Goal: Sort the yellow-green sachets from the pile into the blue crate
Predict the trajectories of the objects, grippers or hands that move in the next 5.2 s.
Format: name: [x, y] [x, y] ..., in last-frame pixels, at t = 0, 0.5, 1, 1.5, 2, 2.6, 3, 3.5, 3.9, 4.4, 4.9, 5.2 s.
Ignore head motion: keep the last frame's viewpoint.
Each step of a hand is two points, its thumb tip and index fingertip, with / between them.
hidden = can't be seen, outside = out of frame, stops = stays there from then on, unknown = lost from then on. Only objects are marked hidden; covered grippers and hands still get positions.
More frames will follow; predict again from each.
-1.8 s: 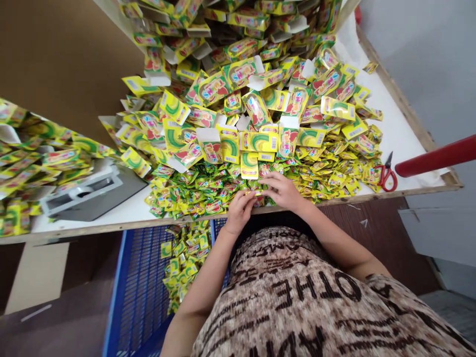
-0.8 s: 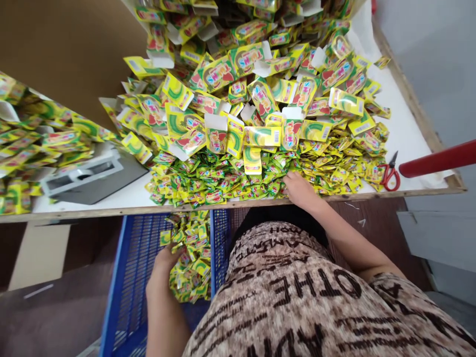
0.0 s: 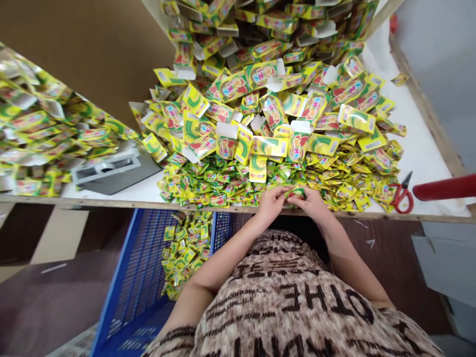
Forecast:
small yellow-green carton: [257, 169] [258, 166] [269, 194] [269, 195] [268, 197] [269, 196] [265, 195] [267, 196] [267, 199] [223, 213] hidden hidden
small yellow-green carton: [243, 145] [242, 142] [250, 162] [250, 162] [250, 162] [250, 162] [250, 162] [250, 162] [250, 162] [250, 162] [250, 162] [255, 161]
bunch of yellow-green sachets: [295, 192] [296, 185] [275, 179] hidden hidden hidden hidden hidden hidden hidden hidden hidden
bunch of yellow-green sachets: hidden hidden hidden hidden hidden hidden hidden hidden hidden [340, 193] [273, 194] [267, 182]
left hand: [288, 195]/[293, 192] [253, 170]/[259, 163] [274, 194]/[268, 174] [273, 196]/[269, 185] [272, 201]/[271, 192] [268, 199]/[270, 190] [262, 191]/[262, 183] [263, 189]/[263, 187] [265, 200]/[264, 193] [217, 205]/[214, 197] [187, 214]/[187, 211] [258, 178]/[252, 158]
right hand: [288, 199]/[288, 194] [292, 190]/[294, 185] [276, 182]/[276, 178] [273, 187]/[271, 188] [273, 189]/[270, 189] [271, 195]/[269, 192] [269, 189]/[266, 185] [267, 188]/[267, 188] [270, 196]/[263, 191] [337, 194]/[341, 183] [272, 198]/[271, 198] [269, 194]/[267, 189]

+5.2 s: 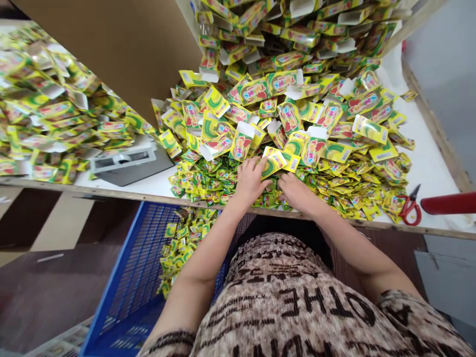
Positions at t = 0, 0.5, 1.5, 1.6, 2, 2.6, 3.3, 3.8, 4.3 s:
small yellow-green carton: [271, 163] [279, 189] [274, 194] [274, 194] [277, 196] [272, 195] [277, 197] [272, 195] hidden
bunch of yellow-green sachets: [279, 183] [288, 174] hidden hidden hidden hidden hidden hidden hidden
bunch of yellow-green sachets: hidden hidden hidden hidden hidden hidden hidden [324, 189] [299, 202]
left hand: [272, 179]/[268, 160] [276, 187]/[278, 186] [279, 200]/[277, 192] [279, 199]/[277, 190] [269, 193]/[273, 191] [271, 190]/[269, 187] [274, 196]/[276, 191] [263, 187]/[263, 183] [192, 241]/[185, 243]
right hand: [280, 195]/[279, 191] [293, 178]/[291, 171] [274, 196]/[271, 192] [284, 185]/[283, 179] [282, 191]/[280, 190] [275, 190]/[270, 185] [280, 195]/[277, 191] [317, 192]/[316, 184] [299, 203]/[302, 202]

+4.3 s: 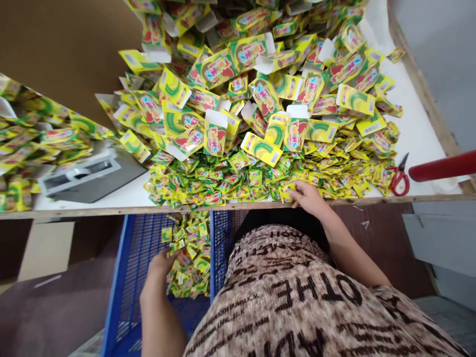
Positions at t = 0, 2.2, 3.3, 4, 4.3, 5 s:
small yellow-green carton: [261, 149] [268, 178] [272, 182] [270, 187] [271, 188] [266, 183]
bunch of yellow-green sachets: [288, 190] [285, 167] hidden hidden hidden hidden
left hand: [184, 246]/[176, 249] [271, 187]/[261, 166] [272, 189]/[273, 181] [267, 180]/[268, 174] [270, 184]/[271, 180] [262, 174]/[259, 168]
right hand: [288, 192]/[291, 190] [285, 173]/[284, 165] [280, 184]/[274, 183] [274, 179]/[272, 176] [273, 182]/[273, 180] [309, 178]/[309, 172]

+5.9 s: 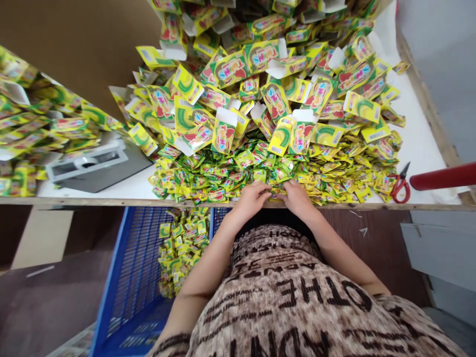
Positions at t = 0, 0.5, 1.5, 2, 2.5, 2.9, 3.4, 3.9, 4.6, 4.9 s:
small yellow-green carton: [224, 132] [224, 132] [236, 148] [285, 182] [285, 186] [287, 188] [290, 190] [290, 188] [288, 188] [260, 207]
bunch of yellow-green sachets: [277, 189] [286, 188] [295, 165] [295, 170] hidden hidden hidden hidden hidden hidden
left hand: [271, 195]/[274, 191] [280, 187]/[280, 186] [245, 151]/[242, 145] [291, 185]/[288, 184] [291, 191]/[286, 185] [290, 190]/[287, 185] [291, 191]/[292, 181] [287, 182]/[287, 177] [289, 194]/[297, 185] [262, 204]/[262, 193]
right hand: [278, 194]/[280, 192] [283, 190]/[282, 186] [290, 167]/[291, 158] [296, 178]/[289, 179] [285, 189]/[284, 191] [288, 189]/[285, 187] [292, 190]/[293, 186] [291, 182]/[289, 180] [322, 186]/[325, 181] [333, 192]/[336, 180]

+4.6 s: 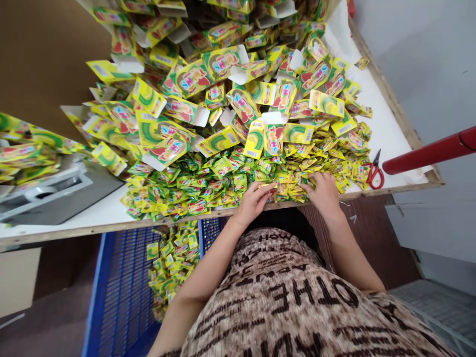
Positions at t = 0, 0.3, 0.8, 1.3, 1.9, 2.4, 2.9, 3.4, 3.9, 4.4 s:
small yellow-green carton: [267, 190] [239, 214] hidden hidden hidden hidden hidden hidden hidden hidden
small yellow-green carton: [274, 136] [274, 136] [274, 136] [274, 136] [274, 136] [274, 136] [274, 130] [266, 188] [266, 191] [265, 192]
bunch of yellow-green sachets: [306, 181] [316, 183] [277, 177] [263, 185] [267, 185] [263, 186] [294, 178] [273, 178] hidden hidden
left hand: [270, 196]/[276, 186] [242, 211]/[241, 199] [205, 231]/[207, 226] [256, 186]/[255, 181] [262, 189]/[261, 191] [263, 189]/[262, 189] [281, 135]/[264, 122] [264, 192]/[263, 191] stops
right hand: [302, 183]/[305, 178] [314, 187]/[315, 176] [278, 182]/[280, 173] [268, 186]/[273, 187] [271, 184]/[276, 184] [266, 189]/[270, 187] [290, 180]/[291, 178] [274, 180]/[269, 176] [271, 188]/[265, 189] [263, 197]/[265, 197]

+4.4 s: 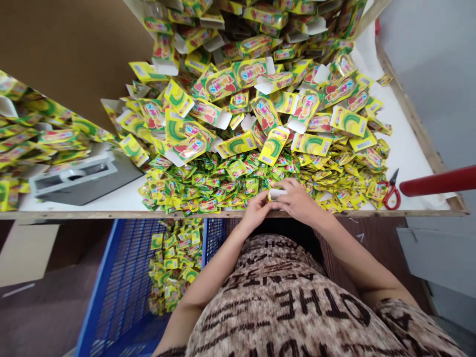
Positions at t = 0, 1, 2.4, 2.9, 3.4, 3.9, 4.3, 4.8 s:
small yellow-green carton: [277, 198] [274, 199] [276, 199] [185, 257] hidden hidden hidden hidden
small yellow-green carton: [236, 145] [236, 145] [236, 145] [236, 145] [236, 145] [236, 145] [244, 142] [263, 186]
bunch of yellow-green sachets: hidden hidden hidden [303, 186] [278, 183] [272, 187] [283, 190] [278, 175]
left hand: [278, 202]/[278, 196] [274, 193]/[273, 190] [271, 204]/[274, 198] [189, 247]/[182, 251] [276, 185]/[270, 188] [272, 190]/[269, 188] [242, 140]/[238, 137] [269, 195]/[262, 173]
right hand: [276, 203]/[277, 204] [278, 193]/[275, 190] [302, 197]/[296, 193] [300, 185]/[306, 186] [279, 184]/[287, 178] [271, 194]/[279, 180] [282, 190]/[283, 189] [282, 178]/[282, 171]

